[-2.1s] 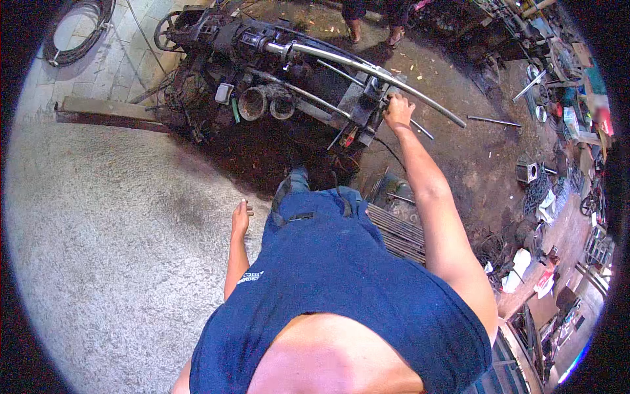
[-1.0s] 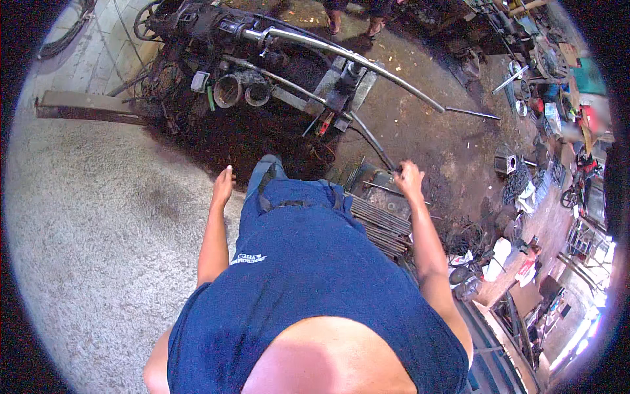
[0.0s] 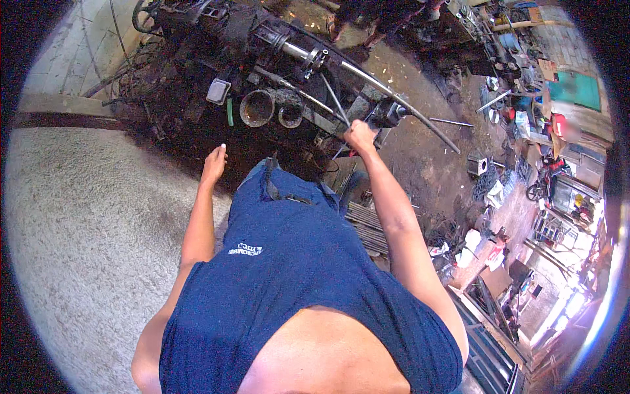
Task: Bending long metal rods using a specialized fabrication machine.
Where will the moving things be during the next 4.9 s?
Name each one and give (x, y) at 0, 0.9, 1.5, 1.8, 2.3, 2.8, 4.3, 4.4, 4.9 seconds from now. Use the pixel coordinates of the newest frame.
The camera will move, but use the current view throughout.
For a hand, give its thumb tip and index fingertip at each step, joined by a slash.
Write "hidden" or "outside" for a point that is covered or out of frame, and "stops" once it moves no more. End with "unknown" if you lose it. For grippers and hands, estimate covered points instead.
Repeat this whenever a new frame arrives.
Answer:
long steel rod: (352, 131) (347, 143) (362, 76) outside outside (489, 85) (501, 139) (492, 178) (442, 242)
left hand: (224, 144)/(224, 149) (225, 133)/(225, 136) (220, 22)/(277, 7) outside outside outside (319, 12)/(354, 24) (315, 34)/(345, 46) (396, 169)/(390, 169)
right hand: (347, 131)/(351, 130) (349, 141)/(351, 139) (381, 103)/(385, 91) (410, 50)/(416, 35) (391, 18)/(399, 7) (541, 54)/(543, 52) (503, 140)/(499, 142) (487, 165)/(483, 166) (408, 224)/(404, 228)

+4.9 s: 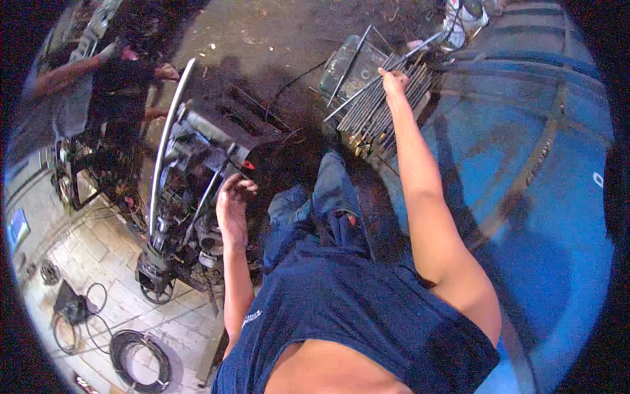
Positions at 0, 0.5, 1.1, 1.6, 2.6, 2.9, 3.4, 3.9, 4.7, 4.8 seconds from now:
long steel rod: (384, 77) (361, 74) (352, 74) (356, 59) stops
long steel rod: hidden hidden hidden hidden (350, 89) (351, 86) (388, 78) (295, 85) (149, 268) (150, 266)
left hand: (223, 193)/(237, 174) (283, 151)/(283, 152) (289, 149)/(288, 150) (295, 138)/(294, 140) (286, 152)/(282, 152) (284, 154)/(280, 153) (286, 160)/(283, 155) (212, 176)/(231, 145) (133, 291)/(127, 291) (135, 291)/(129, 291)
right hand: (379, 68)/(383, 75) (356, 74)/(363, 79) (352, 71)/(355, 73) (385, 96)/(386, 97) (358, 92)/(363, 92) (353, 79)/(361, 83) (388, 76)/(388, 75) (318, 61)/(300, 67) (180, 254)/(120, 241) (176, 253)/(117, 241)

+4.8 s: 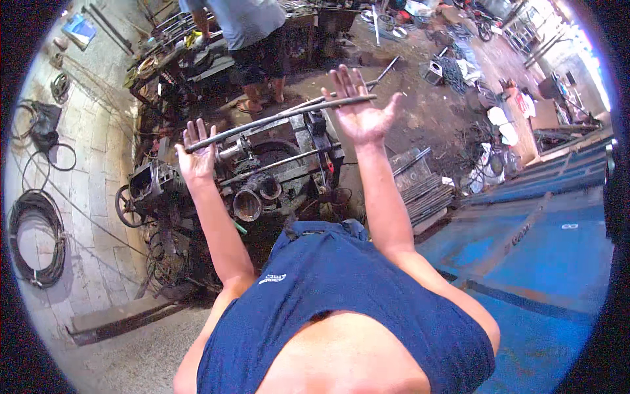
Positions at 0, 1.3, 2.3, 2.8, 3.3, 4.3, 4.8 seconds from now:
long steel rod: (282, 116) (301, 124) (367, 142) (366, 138) (361, 133) (340, 126) (317, 128)
left hand: (175, 145)/(186, 129) (201, 133)/(224, 127) (309, 168)/(296, 164) (290, 120)/(284, 110) (301, 135)/(296, 137) (288, 156)/(287, 160) (279, 207)/(277, 209)
right hand: (405, 94)/(357, 70) (399, 114)/(383, 111) (394, 145)/(396, 148) (393, 141)/(395, 141) (383, 133)/(385, 135) (348, 124)/(349, 121) (330, 125)/(330, 120)

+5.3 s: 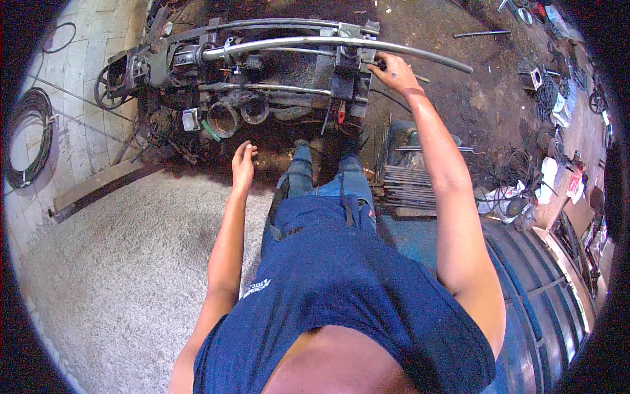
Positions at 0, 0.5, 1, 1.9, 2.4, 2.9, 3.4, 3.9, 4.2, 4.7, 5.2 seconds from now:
long steel rod: (349, 57) (353, 57) (355, 57) (351, 58) (353, 59) (351, 58) (349, 59) (351, 58) (351, 58) (352, 58) (332, 58)
right hand: (370, 66)/(379, 56) (374, 66)/(378, 59) (372, 67)/(375, 58) (382, 69)/(378, 58) (383, 69)/(381, 60) (381, 69)/(382, 56) (381, 69)/(381, 57) (380, 67)/(380, 57) (380, 65)/(380, 57) (378, 66)/(379, 56) (387, 75)/(397, 62)

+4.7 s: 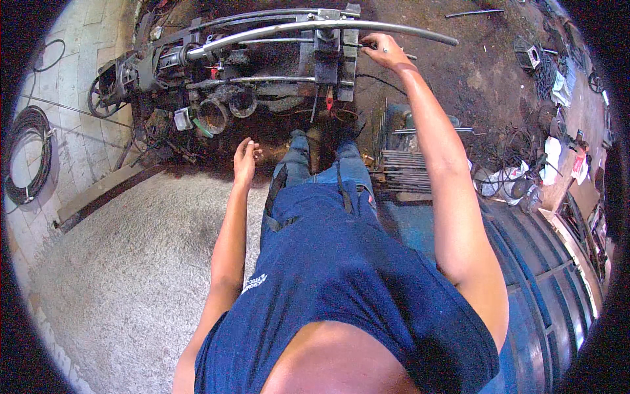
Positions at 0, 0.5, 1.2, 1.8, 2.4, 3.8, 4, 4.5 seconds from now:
long steel rod: (332, 42) (312, 44) stops
long shiny pipe lever: (328, 25) (328, 26) outside (320, 24) (316, 18) (346, 35) (373, 84) (336, 44)
left hand: (251, 141)/(251, 138) (249, 140)/(250, 137) (219, 154)/(223, 151) (199, 116)/(207, 112) (205, 107)/(212, 104) outside outside outside
right hand: (362, 49)/(363, 39) (371, 57)/(380, 42) (231, 5)/outside outside (390, 56)/(411, 52) (451, 89)/(436, 96) (427, 119)/(410, 121) (417, 123)/(402, 132)

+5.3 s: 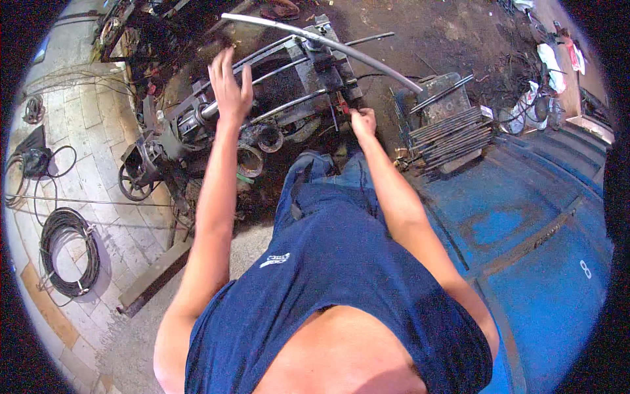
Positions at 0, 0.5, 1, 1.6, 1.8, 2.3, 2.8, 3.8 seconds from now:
short thin metal rod tool: (334, 114) (348, 103) (331, 127) (271, 144) (209, 148) (134, 186) (140, 194) (126, 209)
left hand: (245, 67)/(229, 52) (224, 197)/(208, 190) (241, 187)/(222, 182) (222, 180)/(206, 175) (194, 181)/(179, 178) (143, 178)/(133, 175) (129, 173)/(129, 175) (127, 174)/(134, 178)
right hand: (353, 106)/(361, 108) (340, 102)/(352, 107) (345, 140)/(348, 134) (318, 153)/(320, 160) (255, 145)/(262, 151) (164, 179)/(171, 185) (155, 186)/(159, 181) (140, 195)/(139, 195)

